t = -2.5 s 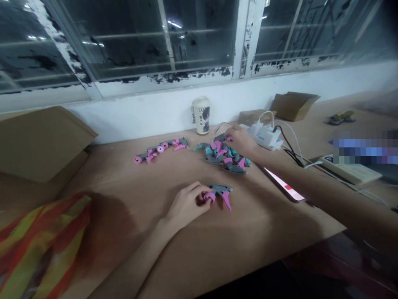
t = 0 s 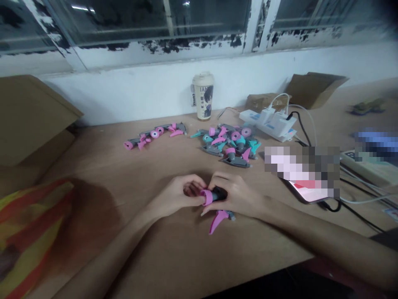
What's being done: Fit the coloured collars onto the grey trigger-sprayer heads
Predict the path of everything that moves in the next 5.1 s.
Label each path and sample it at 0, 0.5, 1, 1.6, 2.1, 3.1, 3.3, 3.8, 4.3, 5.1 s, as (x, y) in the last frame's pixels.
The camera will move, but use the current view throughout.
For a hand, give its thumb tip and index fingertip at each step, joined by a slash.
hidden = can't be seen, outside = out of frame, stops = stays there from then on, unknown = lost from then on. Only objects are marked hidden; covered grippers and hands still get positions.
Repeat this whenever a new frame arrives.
grey sprayer head with pink trigger and collar: (216, 200) (215, 207) (216, 197) (216, 189) (219, 188) (219, 189) (217, 186) (217, 185) (218, 189) (221, 192)
small white washer: hidden hidden hidden (209, 185) hidden hidden hidden (203, 175) (211, 185) (213, 188)
left hand: (206, 200)/(207, 192) (208, 204)/(207, 196) (208, 195)/(206, 189) (205, 192)/(210, 185) (205, 189)/(214, 183) (203, 186)/(207, 189) (200, 182)/(204, 185) (194, 181)/(200, 179) (203, 190)/(211, 190) (208, 192)/(209, 188)
right hand: (203, 213)/(211, 195) (203, 213)/(208, 198) (203, 203)/(208, 191) (208, 195)/(210, 182) (210, 192)/(214, 182) (207, 197)/(210, 185) (207, 195)/(211, 183) (208, 197)/(207, 181) (212, 204)/(207, 187) (211, 199)/(211, 185)

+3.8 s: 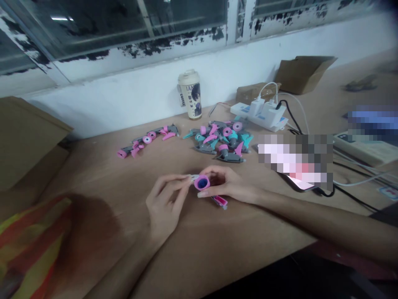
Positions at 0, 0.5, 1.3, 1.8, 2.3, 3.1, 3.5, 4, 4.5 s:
grey sprayer head with pink trigger and collar: (210, 186) (210, 190) (214, 192) (216, 190) (215, 190) (214, 186) (213, 184) (205, 181) (201, 184)
small white washer: (195, 177) (203, 187) (206, 189) (206, 189) (205, 186) (204, 182) (203, 182) (196, 180) (193, 182)
left hand: (186, 185)/(191, 182) (196, 192)/(202, 192) (202, 194)/(202, 189) (203, 193)/(204, 190) (202, 190)/(203, 193) (201, 188)/(201, 190) (195, 190)/(203, 183) (196, 195)/(200, 187) (190, 195)/(188, 190)
right hand: (201, 199)/(199, 183) (205, 206)/(200, 188) (205, 201)/(204, 186) (205, 198)/(202, 186) (204, 198)/(200, 183) (204, 193)/(201, 180) (204, 192)/(199, 178) (197, 188)/(194, 177) (193, 192)/(191, 178)

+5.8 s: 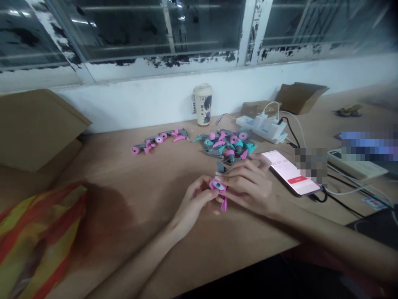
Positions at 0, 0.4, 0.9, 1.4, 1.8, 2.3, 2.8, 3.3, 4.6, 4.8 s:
grey sprayer head with pink trigger and collar: (220, 184) (219, 190) (219, 189) (219, 184) (225, 166) (237, 161) hidden hidden hidden hidden
grey sprayer head with pink trigger and collar: (142, 148) (142, 148) (142, 148) (142, 148) (142, 148) (145, 150) (165, 167) (152, 161) (207, 182) (216, 179)
grey sprayer head with pink trigger and collar: (180, 135) (180, 135) (180, 135) (180, 135) (180, 135) (180, 135) (180, 135) (158, 142) (190, 158) (190, 158)
grey sprayer head with pink trigger and collar: (154, 141) (154, 141) (154, 141) (154, 141) (154, 141) (154, 141) (154, 141) (143, 146) (150, 174) (150, 174)
grey sprayer head with pink trigger and collar: (169, 135) (169, 135) (169, 135) (169, 135) (169, 135) (169, 135) (169, 135) (151, 143) (171, 160) (171, 160)
small white washer: (218, 184) (216, 190) (215, 188) (217, 183) (217, 163) hidden hidden hidden hidden hidden
left hand: (220, 190)/(219, 189) (220, 195)/(221, 193) (220, 194)/(222, 194) (216, 185)/(223, 190) (193, 172)/(197, 173) (151, 152)/(141, 151) (170, 169)/(161, 168) (155, 164)/(145, 152) (208, 181)/(197, 167) (225, 188)/(208, 159)
right hand: (221, 188)/(218, 184) (218, 192)/(216, 188) (219, 192)/(217, 190) (218, 186)/(217, 182) (217, 167)/(219, 161) (221, 149)/(221, 138) (176, 141)/(182, 133) (153, 144)/(153, 138) (207, 183)/(195, 168) (214, 185)/(207, 170)

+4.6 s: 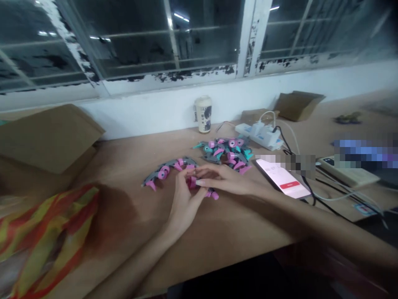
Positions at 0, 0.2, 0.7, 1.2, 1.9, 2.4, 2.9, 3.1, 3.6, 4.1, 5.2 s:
grey sprayer head with pink trigger and collar: (203, 186) (213, 181) (218, 182) (221, 186) (217, 188) (216, 188) (218, 187) (218, 187) (219, 174) (217, 179) (217, 183)
small white washer: hidden hidden hidden hidden hidden hidden hidden hidden (205, 176) (210, 178) (212, 183)
left hand: (203, 184)/(195, 172) (220, 192)/(205, 165) (207, 181)/(208, 180) (211, 192)/(212, 183) (212, 190)/(212, 183) (211, 190)/(211, 185) (212, 186)/(209, 183) (211, 187)/(211, 191) (202, 178)/(204, 181) (207, 179)/(208, 185) (210, 185)/(210, 183)
right hand: (201, 187)/(192, 173) (209, 189)/(203, 175) (212, 192)/(210, 180) (213, 198)/(209, 186) (213, 199)/(210, 188) (212, 199)/(210, 188) (214, 193)/(209, 181) (214, 193)/(209, 183) (218, 178)/(214, 168) (216, 186)/(209, 171) (215, 188)/(206, 176)

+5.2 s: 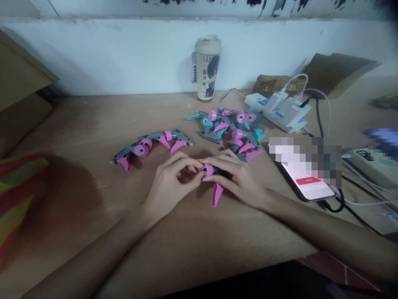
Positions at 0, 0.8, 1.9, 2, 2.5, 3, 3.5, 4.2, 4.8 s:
grey sprayer head with pink trigger and collar: (215, 177) (216, 170) (231, 111) hidden hidden hidden hidden hidden hidden
grey sprayer head with pink trigger and collar: (179, 139) (179, 139) (179, 139) (179, 139) (179, 140) (205, 180) (209, 192) stops
left hand: (202, 173)/(202, 170) (200, 172)/(208, 170) (192, 172)/(196, 173) (192, 173)/(196, 173) (191, 175)/(195, 177) (183, 168)/(187, 163) (197, 190)/(202, 172) (203, 193)/(204, 179) (203, 186)/(203, 177)
right hand: (209, 179)/(198, 161) (207, 174)/(199, 158) (194, 123)/(193, 114) (179, 136)/(177, 129) (171, 141)/(171, 137) (192, 186)/(189, 172) (199, 199)/(196, 185) (200, 208)/(197, 188) (199, 197)/(199, 185)

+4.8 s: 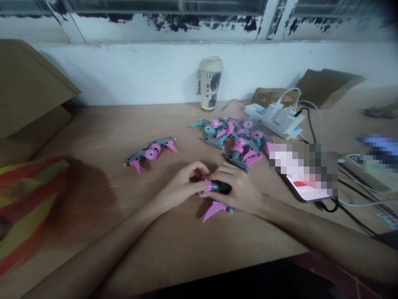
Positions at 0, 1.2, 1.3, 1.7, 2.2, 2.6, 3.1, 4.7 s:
grey sprayer head with pink trigger and collar: (216, 192) (223, 178) (221, 176) (220, 180) (222, 181) (222, 181) (221, 183) (232, 117)
small white washer: hidden (194, 161) (197, 159) (211, 175) (213, 175) (213, 175) hidden hidden
left hand: (208, 186)/(208, 177) (191, 163)/(191, 168) (194, 161)/(194, 167) (209, 174)/(203, 182) (210, 180)/(211, 179) (208, 180)/(210, 177) (209, 180)/(212, 180) (190, 165)/(194, 162)
right hand: (205, 195)/(204, 185) (212, 180)/(218, 170) (212, 180)/(217, 167) (211, 187)/(211, 169) (212, 189)/(211, 170) (212, 188)/(211, 171) (212, 189)/(210, 174) (224, 120)/(224, 113)

